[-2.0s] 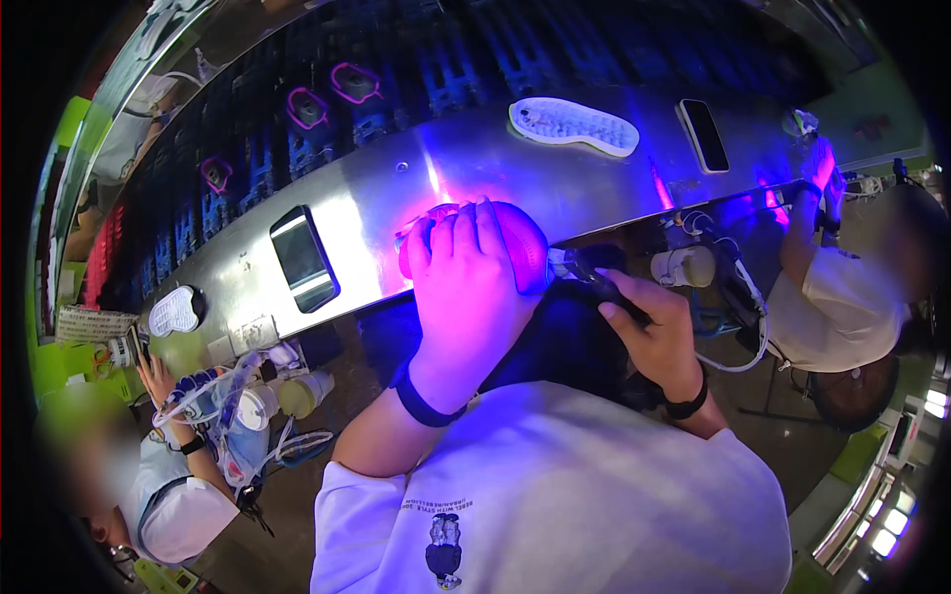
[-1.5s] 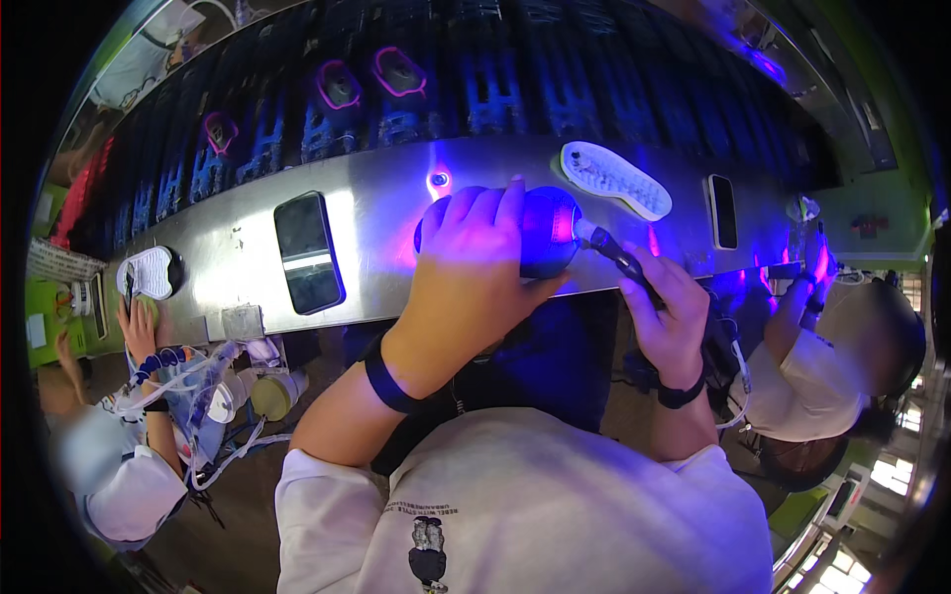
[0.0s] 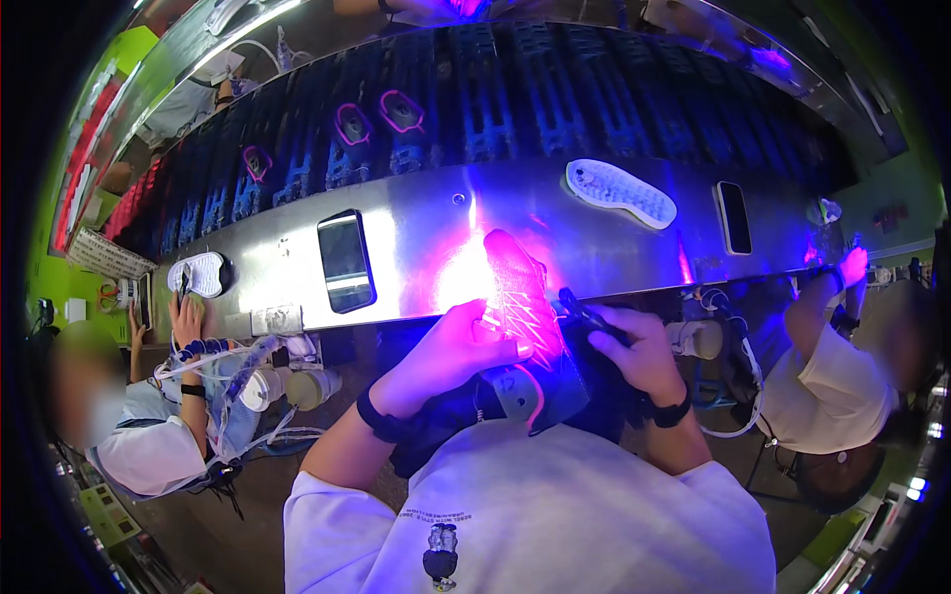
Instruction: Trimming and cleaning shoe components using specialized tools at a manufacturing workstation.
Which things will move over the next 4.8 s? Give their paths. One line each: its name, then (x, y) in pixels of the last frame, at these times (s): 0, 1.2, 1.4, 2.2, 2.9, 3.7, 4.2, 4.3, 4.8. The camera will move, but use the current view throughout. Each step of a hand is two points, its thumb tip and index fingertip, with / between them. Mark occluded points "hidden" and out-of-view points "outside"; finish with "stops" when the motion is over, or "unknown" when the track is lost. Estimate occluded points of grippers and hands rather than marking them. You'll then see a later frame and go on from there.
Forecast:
dark shoe upper with pink trim: (523, 327) (505, 300) (499, 290) (485, 302) (483, 317) (552, 296) (517, 273) (475, 222) (238, 173)
black-handled brush tool with hose: (591, 316) (612, 327) (617, 307) (588, 281) (573, 270) (610, 262) (581, 242) (574, 272) (657, 239)
left hand: (520, 348)/(516, 312) (496, 291)/(494, 270) (487, 276)/(484, 253) (440, 290)/(494, 300) (450, 302)/(484, 278) (542, 331)/(532, 259) (496, 277)/(511, 228) (467, 221)/(477, 182) (263, 130)/(242, 135)
right hand: (593, 339)/(589, 307) (617, 350)/(613, 317) (624, 329)/(619, 295) (607, 299)/(590, 260) (580, 290)/(575, 260) (618, 290)/(620, 249) (589, 275)/(592, 244) (575, 300)/(575, 269) (647, 268)/(649, 246)

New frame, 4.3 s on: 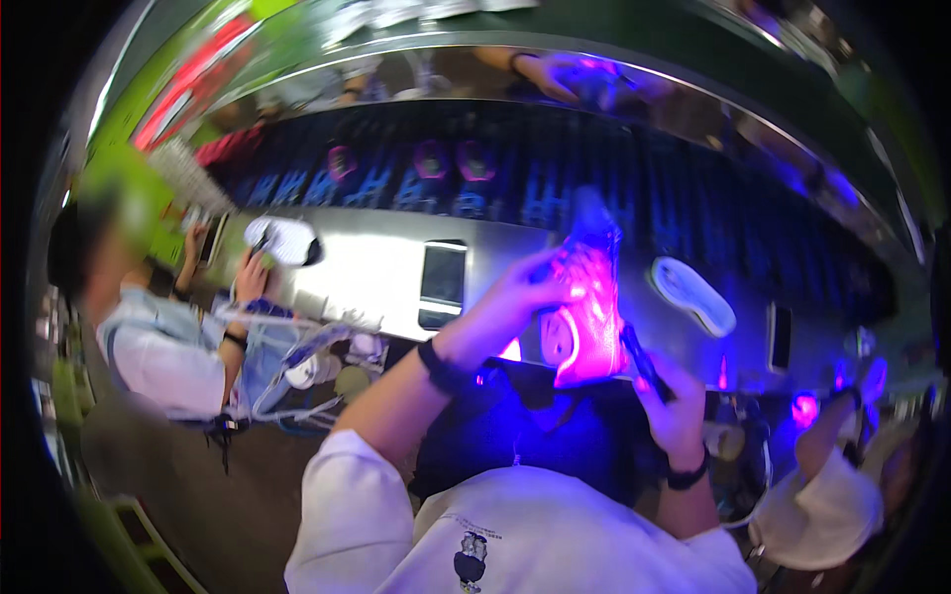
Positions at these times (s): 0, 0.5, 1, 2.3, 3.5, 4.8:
dark shoe upper with pink trim: (588, 297) (351, 163) (362, 160) stops
dark shoe upper with pink trim: (429, 168) (429, 168) (427, 153) (539, 379) (556, 375) (621, 319)
black-handled brush tool with hose: (642, 358) (713, 345) (697, 341) (605, 357) (621, 420) (685, 351)
left hand: (576, 292)/(587, 259) (386, 133)/(362, 130) (464, 109)/(462, 101) (552, 431)/(547, 388) (566, 423)/(583, 379) (634, 346)/(630, 274)
right hand: (636, 382)/(643, 355) (699, 368)/(704, 350) (685, 365)/(696, 346) (610, 379)/(614, 351) (622, 440)/(622, 408) (688, 376)/(690, 342)

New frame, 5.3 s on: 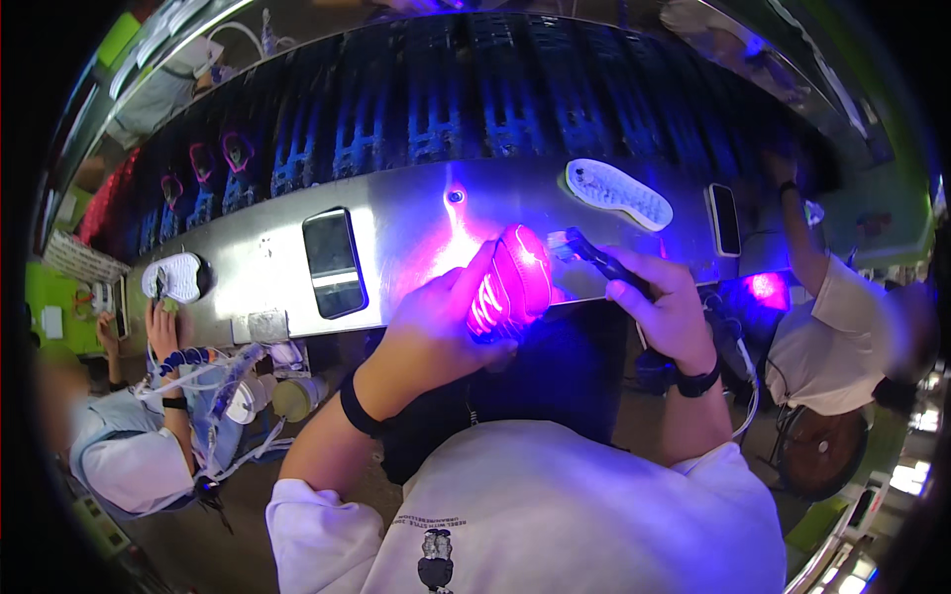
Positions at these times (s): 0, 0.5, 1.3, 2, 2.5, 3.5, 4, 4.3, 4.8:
dark shoe upper with pink trim: (508, 285) (559, 339) (542, 322) (544, 313) (542, 326) (532, 317) (589, 293) (572, 265) (357, 138)
black-handled brush tool with hose: (602, 261) (614, 296) (594, 315) (640, 351) (644, 313) (623, 310) (641, 242) (614, 306) (620, 243)
left hand: (504, 347)/(496, 240) (560, 392)/(553, 296) (538, 331)/(525, 295) (543, 305)/(524, 272) (502, 286)/(525, 282) (493, 287)/(551, 291) (579, 338)/(558, 253) (545, 291)/(537, 228) (370, 117)/(338, 119)
right hand: (609, 287)/(603, 247) (623, 322)/(612, 283) (600, 332)/(592, 299) (647, 378)/(633, 350) (661, 334)/(650, 297) (610, 318)/(604, 287) (646, 267)/(646, 225) (621, 324)/(617, 289) (621, 279)/(617, 245)

